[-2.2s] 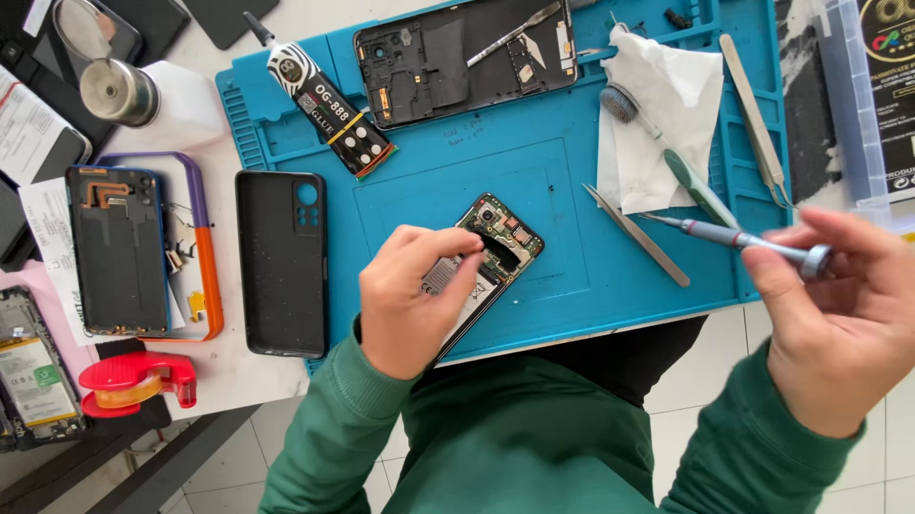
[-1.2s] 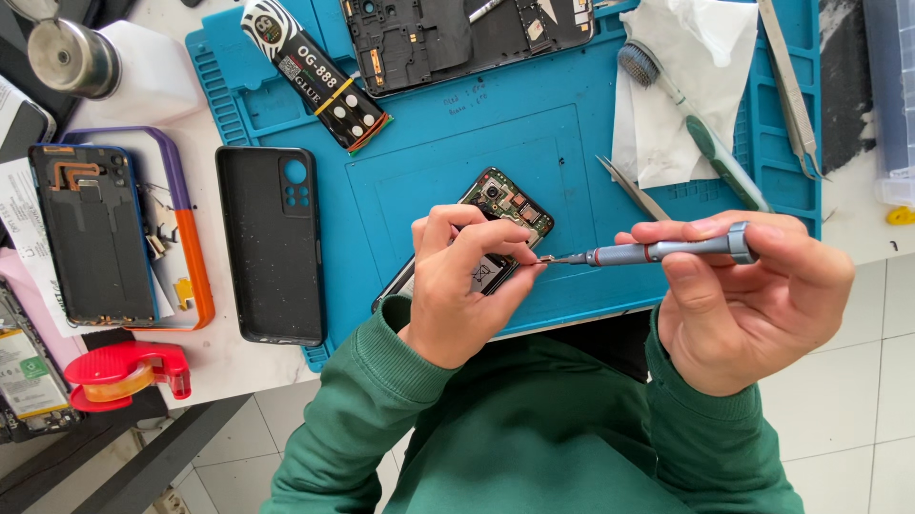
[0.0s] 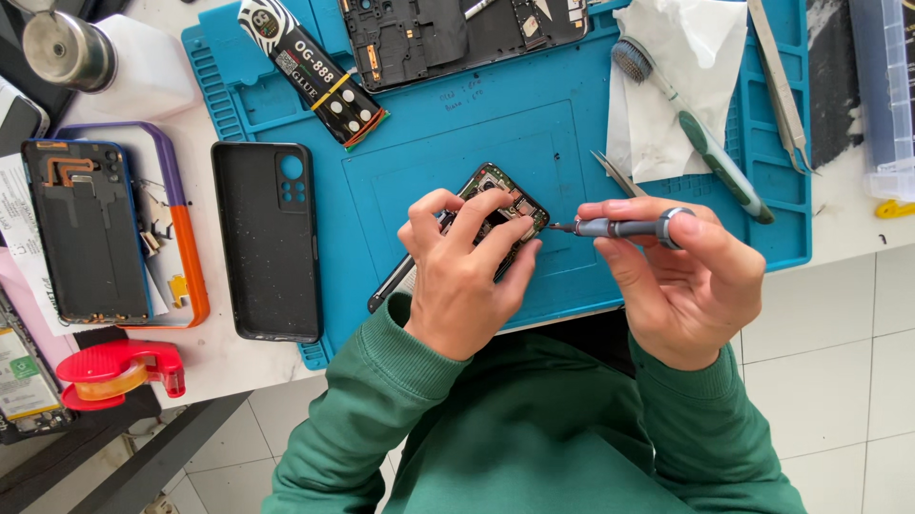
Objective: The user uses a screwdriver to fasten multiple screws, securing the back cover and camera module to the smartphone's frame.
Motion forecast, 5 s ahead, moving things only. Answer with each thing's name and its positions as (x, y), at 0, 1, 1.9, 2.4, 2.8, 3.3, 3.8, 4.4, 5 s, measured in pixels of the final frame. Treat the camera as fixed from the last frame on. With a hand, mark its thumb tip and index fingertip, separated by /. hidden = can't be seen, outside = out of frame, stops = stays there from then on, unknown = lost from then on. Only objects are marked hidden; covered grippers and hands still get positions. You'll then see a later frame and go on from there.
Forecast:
blue-grey precision screwdriver: (622, 227) (589, 239) (608, 235) (589, 242) (599, 231) (655, 219) (658, 217) (617, 141) (606, 104)
left hand: (530, 235)/(527, 223) (530, 231)/(528, 227) (511, 264)/(492, 240) (508, 300)/(498, 252) (505, 303)/(492, 254) (433, 256)/(422, 246) (335, 154)/(339, 163) (345, 161)/(343, 172) (438, 204)/(435, 220)
right hand: (604, 242)/(682, 226) (592, 277)/(623, 253) (613, 244)/(627, 243) (581, 242)/(592, 250) (587, 239)/(623, 233) (634, 215)/(757, 217) (635, 208)/(758, 219) (590, 150)/(711, 88) (581, 117)/(709, 44)

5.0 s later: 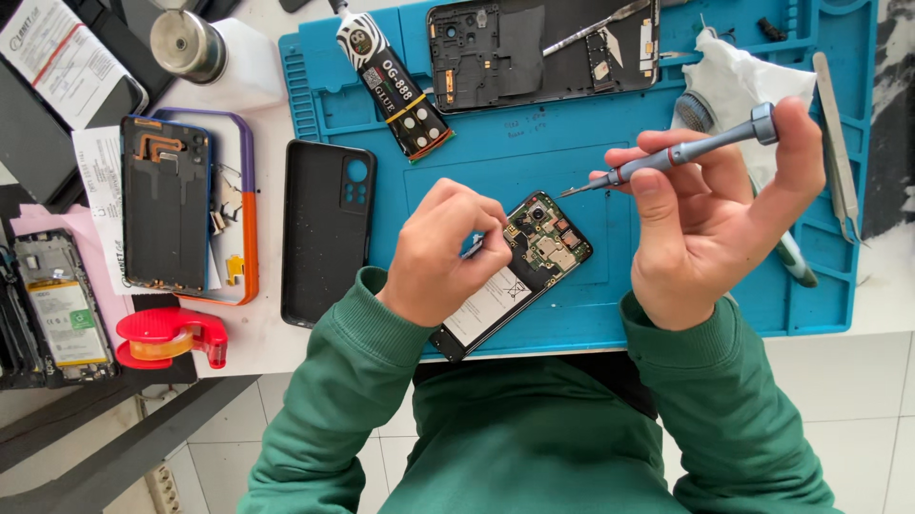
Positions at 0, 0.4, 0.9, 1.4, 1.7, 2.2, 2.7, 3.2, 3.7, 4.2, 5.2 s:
blue-grey precision screwdriver: (672, 156) (657, 177) (633, 185) (603, 208) (592, 203) (588, 192) (577, 193) (605, 177) (609, 177) (615, 176) (588, 190)
left hand: (492, 224)/(489, 240) (513, 230)/(480, 223) (520, 235)/(486, 216) (515, 228)/(491, 215) (527, 228)/(499, 203) (499, 229)/(521, 216) (496, 229)/(520, 217) (530, 227)/(519, 220) (524, 223)/(515, 222) (526, 221)/(516, 223) (502, 228)/(525, 221)
right hand: (643, 163)/(783, 117) (631, 188)/(772, 127) (603, 201)/(713, 151) (567, 238)/(669, 201) (570, 228)/(644, 191) (574, 213)/(631, 182) (560, 215)/(612, 181) (581, 195)/(682, 135) (583, 197)/(683, 138) (585, 200)/(689, 137) (577, 210)/(628, 179)

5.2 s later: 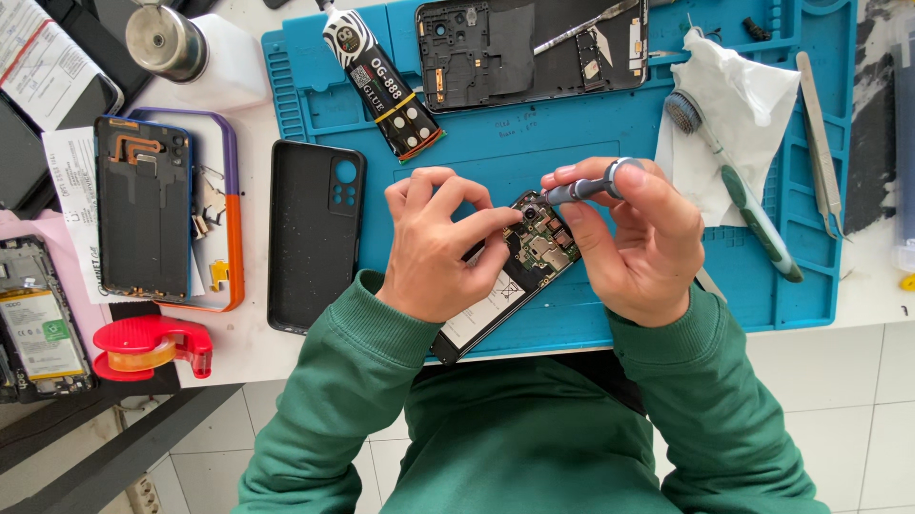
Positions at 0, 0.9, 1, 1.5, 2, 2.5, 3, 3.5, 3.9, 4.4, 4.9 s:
blue-grey precision screwdriver: (583, 188) (546, 191) (550, 188) (559, 209) (551, 204) (543, 199) (556, 204) (549, 210) (549, 203) (557, 200) (580, 179)
left hand: (495, 228)/(518, 220) (484, 229)/(518, 219) (485, 231)/(518, 217) (479, 230)/(516, 217) (484, 226)/(518, 216) (479, 226)/(517, 218) (474, 222)/(509, 225) (474, 224)/(508, 224) (480, 222)/(512, 218) (475, 225)/(513, 218) (474, 227)/(512, 220)
right hand: (571, 209)/(624, 177) (527, 226)/(558, 186) (551, 203)/(575, 177) (567, 211)/(548, 220) (518, 235)/(556, 208) (555, 204)/(538, 210) (522, 230)/(566, 200) (541, 226)/(557, 220) (520, 233)/(554, 207) (562, 224)/(565, 205) (573, 198)/(618, 159)

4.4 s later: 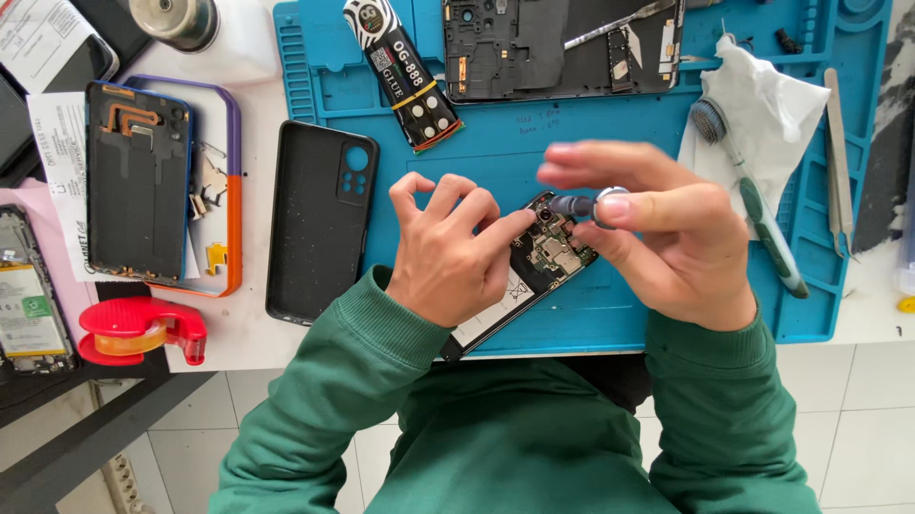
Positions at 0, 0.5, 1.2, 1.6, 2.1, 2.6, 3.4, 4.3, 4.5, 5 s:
blue-grey precision screwdriver: (583, 206) (608, 185) (680, 159) (694, 217) (684, 203) (700, 221) stops
opened smartphone with white battery label: (515, 277) (514, 276) (515, 279) (517, 274) (512, 277) (576, 311) (582, 347) (508, 323) (493, 306) (486, 306)
left hand: (491, 224)/(531, 220) (490, 226)/(530, 222) (490, 227)/(536, 218) (555, 328)/(478, 236) (525, 320)/(470, 271) (615, 371)/(564, 295) (592, 321)/(600, 322) (502, 283)/(516, 288) (487, 281)/(494, 257) (474, 276)/(485, 247)
right hand: (589, 231)/(600, 215) (602, 205)/(661, 171) (666, 171)/(780, 108) (705, 225)/(708, 208) (704, 223)/(706, 206) (614, 303)/(600, 271) (614, 320)/(596, 302) (573, 278)/(561, 240) (581, 122)/(577, 99) outside

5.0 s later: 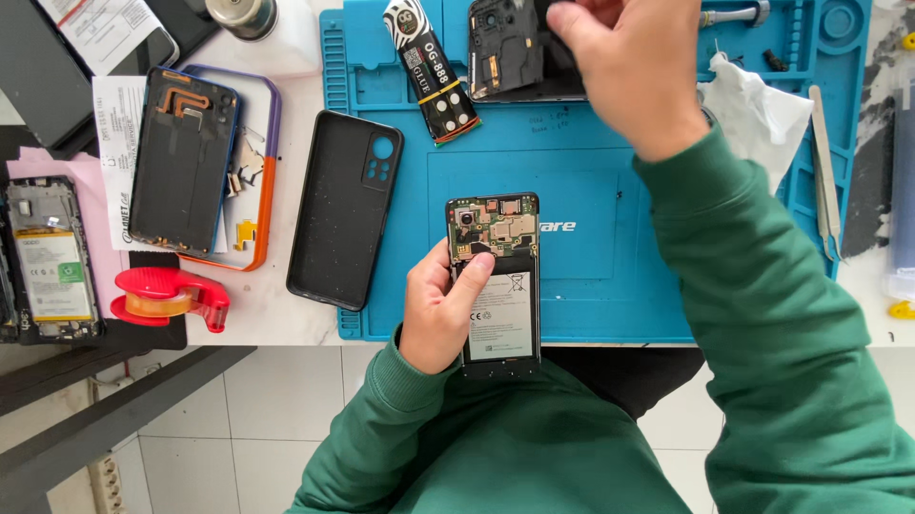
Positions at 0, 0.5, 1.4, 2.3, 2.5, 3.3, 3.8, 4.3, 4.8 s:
opened smartphone with white battery label: (496, 286) (499, 285) (569, 314) (582, 333) (577, 331) (568, 330) (574, 345) (572, 347) (579, 350)
black motherboard cover with QR sticker: (522, 46) (708, 24) (587, 276) (590, 290) (589, 289) (576, 288) (583, 294) stops
left hand: (487, 255)/(497, 232) (491, 257)/(500, 236) (563, 285)/(572, 256) (560, 311)/(585, 287) (550, 315)/(581, 287) (533, 292)/(572, 274) (543, 301)/(580, 291) (541, 304)/(577, 291) (550, 305)/(581, 287)
right hand: (555, 1)/(585, 7) outside (631, 311)/(612, 295) (628, 329)/(609, 311) (625, 319)/(600, 305) (679, 296)/(665, 258) (627, 281)/(616, 290) (625, 312)/(601, 285) (623, 309)/(605, 275)

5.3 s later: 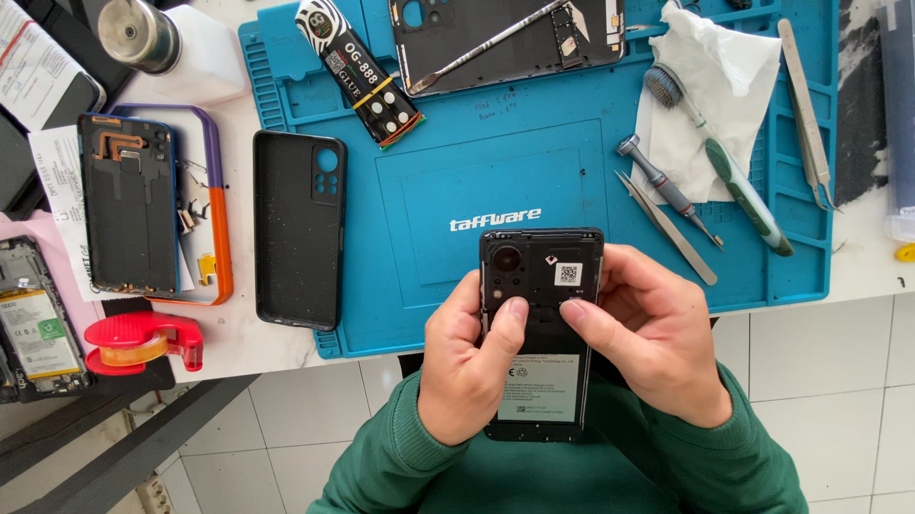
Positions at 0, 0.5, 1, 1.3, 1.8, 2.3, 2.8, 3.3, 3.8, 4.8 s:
opened smartphone with white battery label: (539, 336) (541, 334) (529, 370) (529, 376) (533, 378) (541, 353) (532, 333) (530, 343) (535, 358) (533, 355)
black motherboard cover with QR sticker: (542, 278) (541, 274) (562, 292) (565, 299) (556, 314) (549, 294) (537, 276) (539, 295) (542, 310) (543, 308)
left hand: (518, 303)/(533, 282) (519, 296)/(534, 280) (524, 300)/(562, 295) (527, 308)/(567, 304) (524, 318)/(552, 305) (524, 314)/(540, 288) (511, 297)/(534, 279) (515, 317)/(523, 302) (520, 332)/(530, 316) (518, 331)/(524, 320)
right hand: (571, 307)/(568, 258) (571, 297)/(570, 267) (609, 330)/(605, 307) (608, 334)/(580, 334) (602, 339)/(584, 360) (573, 315)/(575, 257) (564, 291)/(560, 243) (570, 307)/(571, 264) (589, 285)/(580, 306) (598, 304)/(566, 299)

